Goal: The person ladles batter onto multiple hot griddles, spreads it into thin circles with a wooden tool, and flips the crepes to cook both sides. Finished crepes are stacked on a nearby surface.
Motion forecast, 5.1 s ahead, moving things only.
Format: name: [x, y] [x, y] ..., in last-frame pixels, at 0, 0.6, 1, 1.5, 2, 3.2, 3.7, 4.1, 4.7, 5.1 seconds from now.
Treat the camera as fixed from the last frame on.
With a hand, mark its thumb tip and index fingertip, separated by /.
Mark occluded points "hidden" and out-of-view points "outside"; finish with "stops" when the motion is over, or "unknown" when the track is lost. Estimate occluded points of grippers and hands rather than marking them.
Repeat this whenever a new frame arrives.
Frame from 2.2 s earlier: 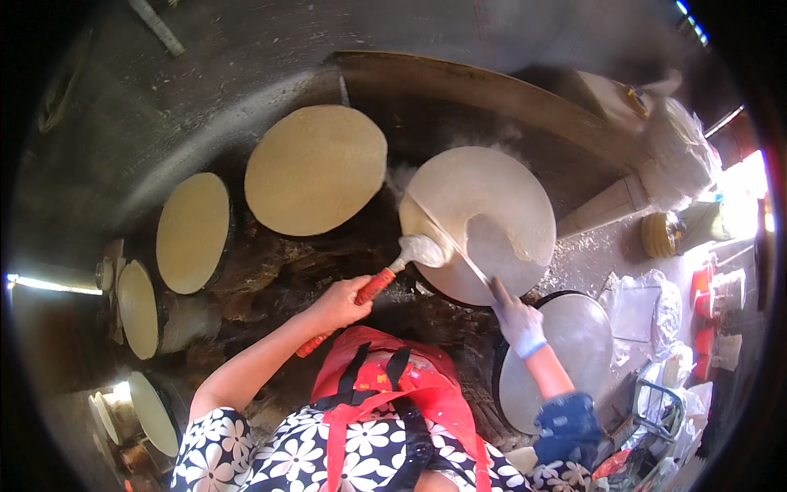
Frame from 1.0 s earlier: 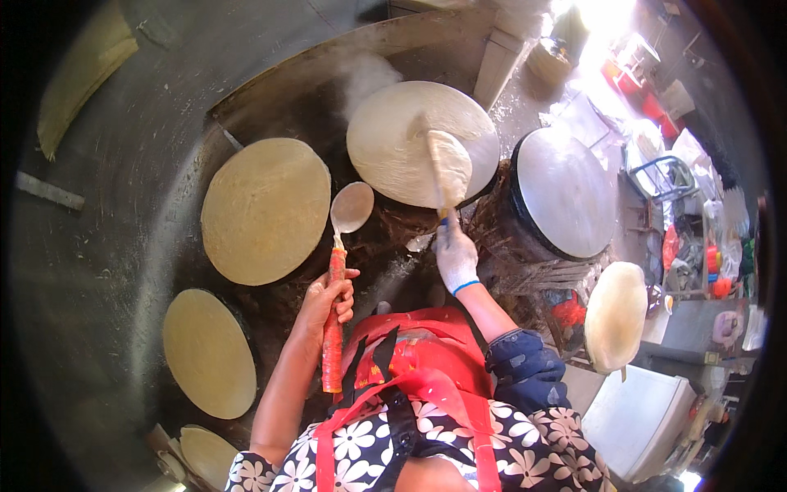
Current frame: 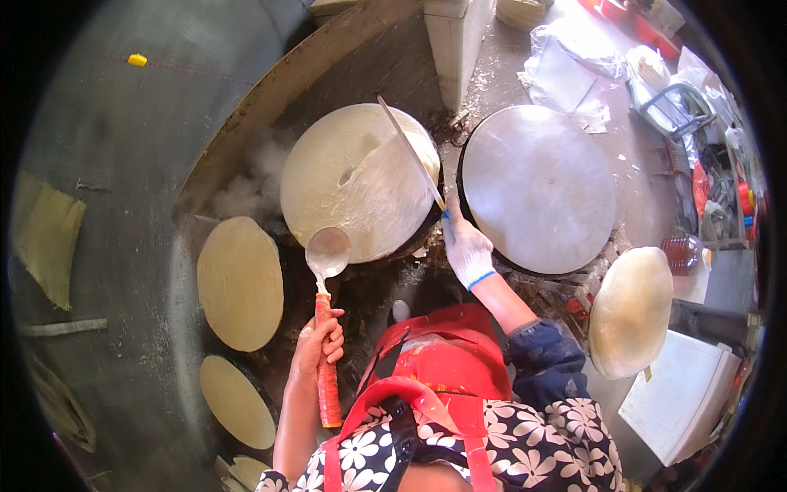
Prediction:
metal ladle with red handle: [323, 314] [323, 306] [331, 282] [312, 231] [348, 293] [359, 263] [361, 267] [299, 274] [437, 169] [582, 184]
long wooden spreader stick: [414, 157] [405, 190] [367, 185] [376, 174] [375, 223] [405, 219] [381, 227] [386, 151] [512, 206] [603, 207]
left hand: [334, 319]/[339, 311] [331, 309]/[340, 302] [340, 283]/[347, 281] [312, 216]/[317, 224] [342, 273]/[357, 277] [357, 246]/[370, 250] [356, 250]/[375, 259] [293, 251]/[327, 250] [441, 116]/[528, 123] [598, 164]/[596, 181]
right hand: [448, 225]/[454, 193] [416, 237]/[423, 208] [411, 247]/[411, 216] [412, 233]/[412, 206] [426, 279]/[419, 255] [429, 299]/[432, 269] [401, 300]/[405, 273] [427, 269]/[434, 235] [514, 281]/[526, 249] [598, 265]/[607, 241]

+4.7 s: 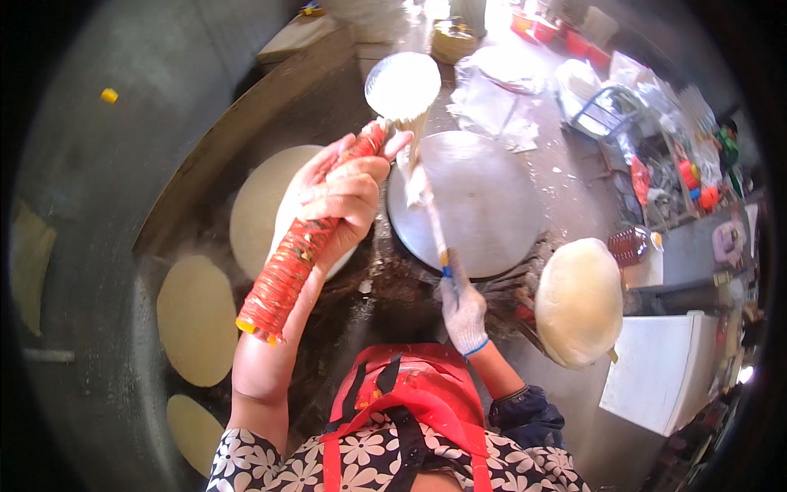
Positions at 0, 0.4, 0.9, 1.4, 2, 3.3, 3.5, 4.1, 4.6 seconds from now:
metal ladle with red handle: [344, 178] [496, 189] [491, 182] [502, 149] [462, 162] [382, 214] [373, 225] [382, 170] [402, 179]
long wooden spreader stick: [433, 219] [524, 208] [516, 226] [551, 256] [523, 202] [508, 198] [471, 188] [479, 213] [476, 196]
left hand: [345, 138]/[411, 133] [508, 168]/[510, 185] [504, 183]/[499, 176] [494, 148]/[489, 147] [456, 173]/[462, 158] [391, 223]/[387, 210] [383, 233]/[381, 223] [387, 178]/[385, 157] [392, 198]/[393, 170]
right hand: [445, 285]/[452, 255] [527, 261]/[534, 238] [516, 293]/[525, 269] [548, 340]/[564, 314] [517, 262]/[532, 239] [496, 252]/[515, 228] [471, 249]/[486, 222] [494, 271]/[503, 241] [479, 248]/[492, 224]

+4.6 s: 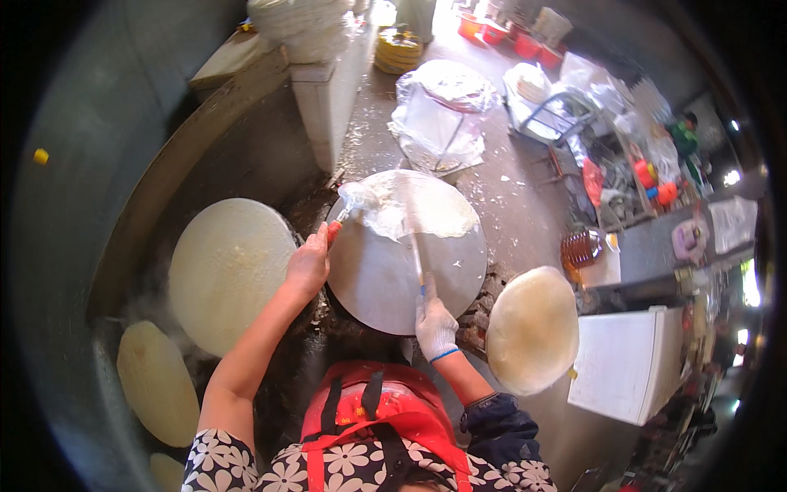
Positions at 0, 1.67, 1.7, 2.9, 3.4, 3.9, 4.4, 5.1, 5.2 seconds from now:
metal ladle with red handle: [332, 231] [365, 363] [359, 360] [296, 391] [344, 358] [359, 356] [361, 355] [346, 370] [346, 371]
long wooden spreader stick: [413, 244] [437, 275] [439, 286] [436, 324] [464, 302] [468, 251] [457, 261] [434, 264] [463, 255]
left hand: [324, 253]/[322, 223] [370, 378]/[360, 357] [368, 374]/[356, 354] [310, 395]/[315, 383] [359, 358]/[359, 348] [372, 355]/[371, 347] [376, 353]/[375, 346] [357, 369]/[363, 364] [358, 370]/[364, 365]
right hand: [420, 300]/[432, 273] [473, 334]/[473, 305] [459, 337]/[463, 306] [439, 389]/[457, 368] [480, 364]/[490, 340] [488, 300]/[495, 276] [452, 309]/[464, 286] [436, 320]/[447, 290] [453, 316]/[469, 291]

